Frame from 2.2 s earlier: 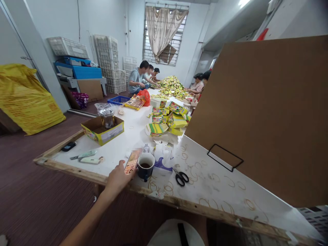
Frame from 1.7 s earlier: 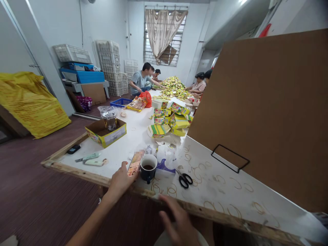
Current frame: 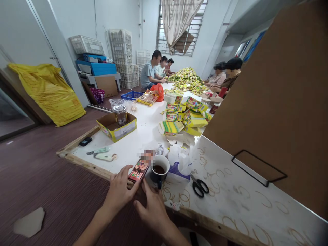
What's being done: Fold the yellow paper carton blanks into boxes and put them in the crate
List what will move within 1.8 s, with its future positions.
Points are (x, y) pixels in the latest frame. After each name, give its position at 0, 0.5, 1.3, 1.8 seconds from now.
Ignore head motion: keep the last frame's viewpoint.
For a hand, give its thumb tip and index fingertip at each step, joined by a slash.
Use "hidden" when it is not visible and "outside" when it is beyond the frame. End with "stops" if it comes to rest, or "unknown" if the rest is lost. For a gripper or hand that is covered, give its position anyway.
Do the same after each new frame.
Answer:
pink smartphone: (140, 168) (140, 168) (143, 165) (149, 161)
left hand: (137, 180)/(133, 168) (141, 178)/(134, 165) (143, 175)/(136, 165) (147, 174)/(139, 164)
right hand: (138, 204)/(142, 176) (138, 205)/(142, 179) (161, 204)/(156, 196) (161, 203)/(157, 195)

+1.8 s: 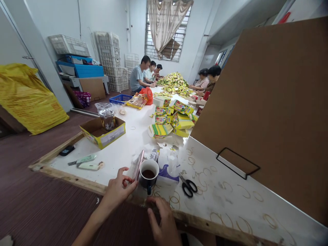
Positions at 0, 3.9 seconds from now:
left hand: (136, 180)/(129, 170) (225, 187)/(221, 189)
right hand: (151, 209)/(147, 202) (262, 198)/(234, 191)

